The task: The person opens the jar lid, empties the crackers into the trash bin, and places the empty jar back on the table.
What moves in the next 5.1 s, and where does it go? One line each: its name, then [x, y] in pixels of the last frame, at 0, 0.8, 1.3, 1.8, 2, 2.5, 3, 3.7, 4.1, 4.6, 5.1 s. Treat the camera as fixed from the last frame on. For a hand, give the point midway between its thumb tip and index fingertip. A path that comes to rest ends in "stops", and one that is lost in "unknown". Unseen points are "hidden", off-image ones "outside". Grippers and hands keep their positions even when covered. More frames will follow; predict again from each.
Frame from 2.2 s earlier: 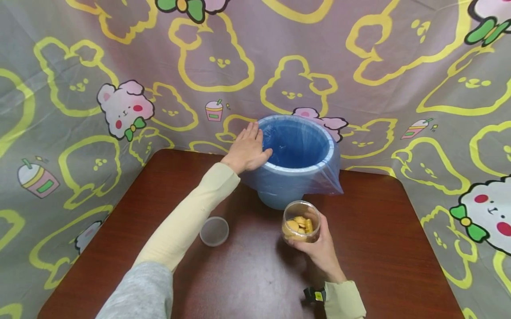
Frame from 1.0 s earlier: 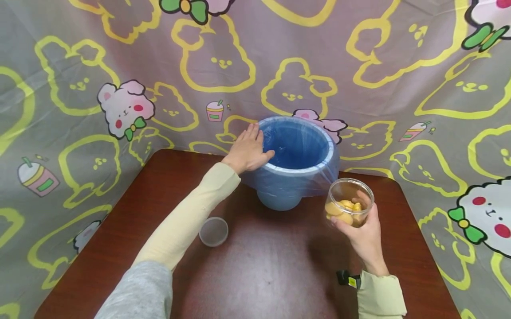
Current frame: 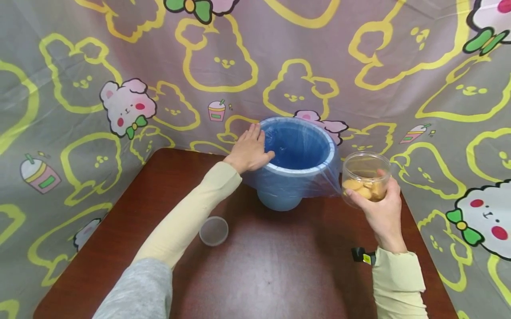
clear plastic jar: [365, 180] [358, 154] [350, 145] [341, 144] [339, 145] [337, 145] [334, 146] [331, 146] [330, 145] stops
bunch of yellow crackers: [362, 189] [359, 163] [354, 155] [348, 152] [346, 153] [343, 153] [339, 153] [335, 154] [333, 153] [330, 152] [328, 152]
right hand: [363, 182] [355, 156] [349, 147] [347, 147] [345, 148] [344, 149] [341, 148] [336, 148] [336, 147] [335, 144] [335, 142]

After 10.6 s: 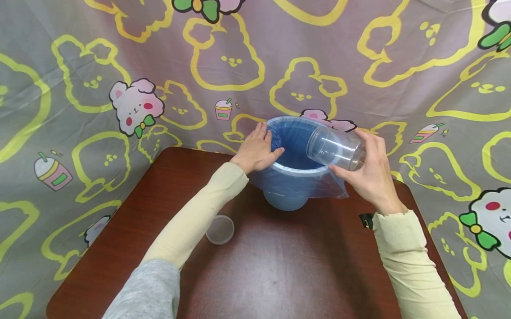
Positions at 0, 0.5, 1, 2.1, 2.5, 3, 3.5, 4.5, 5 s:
clear plastic jar: [336, 148] [338, 149] [342, 150] [354, 158] [357, 162] [359, 164] [359, 165] [356, 171] [353, 171]
right hand: [344, 150] [348, 153] [351, 156] [360, 165] [360, 169] [359, 173] [359, 173] [356, 178] [355, 179]

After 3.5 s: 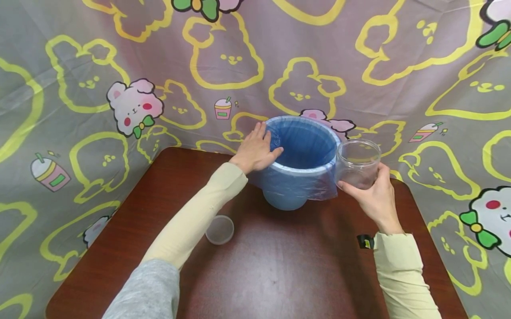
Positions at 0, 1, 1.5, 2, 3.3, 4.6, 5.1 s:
clear plastic jar: [358, 165] [355, 170] [352, 170] [348, 171] [322, 184] [297, 211] [299, 214]
right hand: [358, 173] [355, 177] [354, 178] [348, 179] [321, 194] [296, 221] [297, 222]

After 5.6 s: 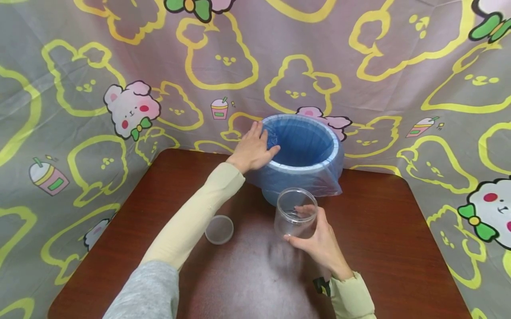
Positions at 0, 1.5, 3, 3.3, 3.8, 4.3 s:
clear plastic jar: [295, 214] [290, 230] [287, 238] stops
right hand: [294, 224] [289, 235] [287, 244] stops

